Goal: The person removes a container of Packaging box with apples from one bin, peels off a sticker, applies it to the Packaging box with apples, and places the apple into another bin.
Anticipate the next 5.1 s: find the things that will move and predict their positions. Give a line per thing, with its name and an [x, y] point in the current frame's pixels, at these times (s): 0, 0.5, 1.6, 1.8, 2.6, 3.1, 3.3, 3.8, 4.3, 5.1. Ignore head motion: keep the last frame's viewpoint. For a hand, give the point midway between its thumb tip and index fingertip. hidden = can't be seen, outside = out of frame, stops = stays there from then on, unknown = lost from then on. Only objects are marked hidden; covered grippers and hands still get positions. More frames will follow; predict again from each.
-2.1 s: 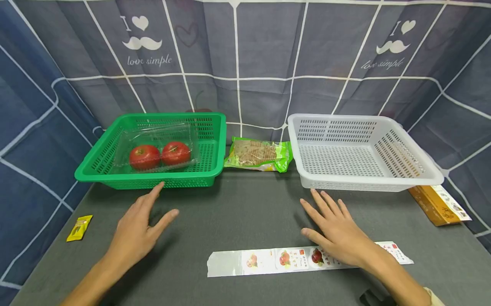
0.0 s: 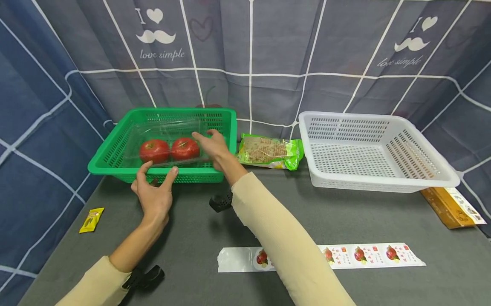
clear plastic box with two red apples: [166, 144] [166, 145] [171, 144] [172, 142] [185, 130] [206, 131] [215, 136] [249, 164] [268, 192] [277, 209]
right hand: [196, 131] [189, 143] [190, 141] [195, 139] [218, 129] [246, 134] [257, 138] [299, 169] [319, 195] [324, 212]

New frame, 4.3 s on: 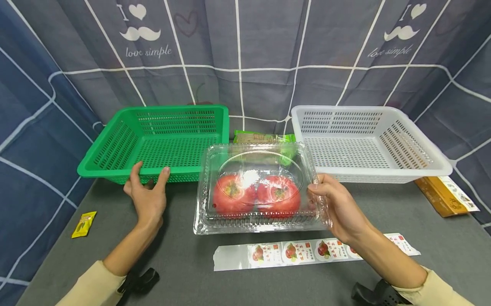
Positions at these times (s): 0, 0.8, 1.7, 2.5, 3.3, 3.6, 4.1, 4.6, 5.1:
clear plastic box with two red apples: [259, 189] [270, 206] [266, 198] stops
left hand: [148, 163] [148, 163] [148, 163] [145, 162] [150, 180] [182, 207] [224, 255] stops
right hand: [312, 190] [317, 206] [305, 193] [309, 189] [316, 209] [287, 235] [253, 256] [247, 260] [249, 263]

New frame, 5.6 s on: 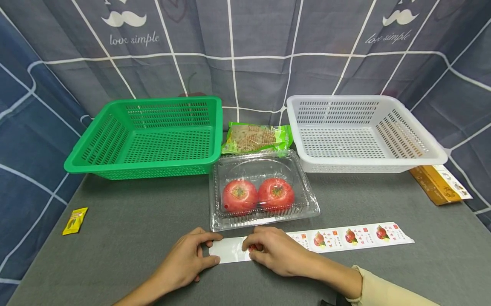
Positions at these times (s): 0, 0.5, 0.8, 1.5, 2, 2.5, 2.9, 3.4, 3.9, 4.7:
white fruit label sticker: [252, 247] [253, 247] [254, 247] [269, 256] [281, 252] [285, 222] [268, 191] [265, 186] stops
left hand: [220, 253] [220, 253] [220, 254] [220, 253] [219, 253] [220, 252] [215, 235] [214, 199] [218, 201] [217, 202]
right hand: [244, 256] [246, 256] [248, 256] [265, 262] [280, 258] [278, 210] [265, 180] [261, 175] [259, 174] [265, 183]

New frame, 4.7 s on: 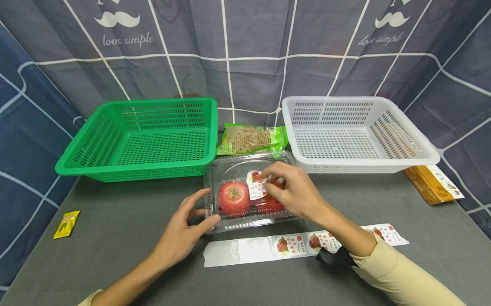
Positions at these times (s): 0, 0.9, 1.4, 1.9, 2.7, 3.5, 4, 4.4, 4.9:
right hand: [261, 185] [252, 188] [249, 184] [250, 180] [256, 183] [256, 179] [261, 182] [264, 188] [271, 178]

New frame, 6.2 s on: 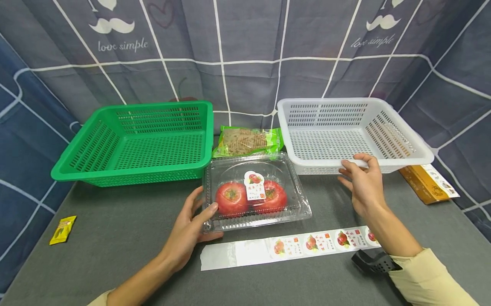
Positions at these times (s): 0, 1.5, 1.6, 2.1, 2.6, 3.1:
clear plastic box with two red apples: [254, 192] [311, 152] [317, 141] [342, 117] [341, 133] [339, 134]
white fruit label sticker: [255, 185] [304, 143] [312, 132] [344, 107] [346, 123] [343, 127]
left hand: [207, 196] [243, 159] [255, 146] [302, 113] [316, 124] [319, 124]

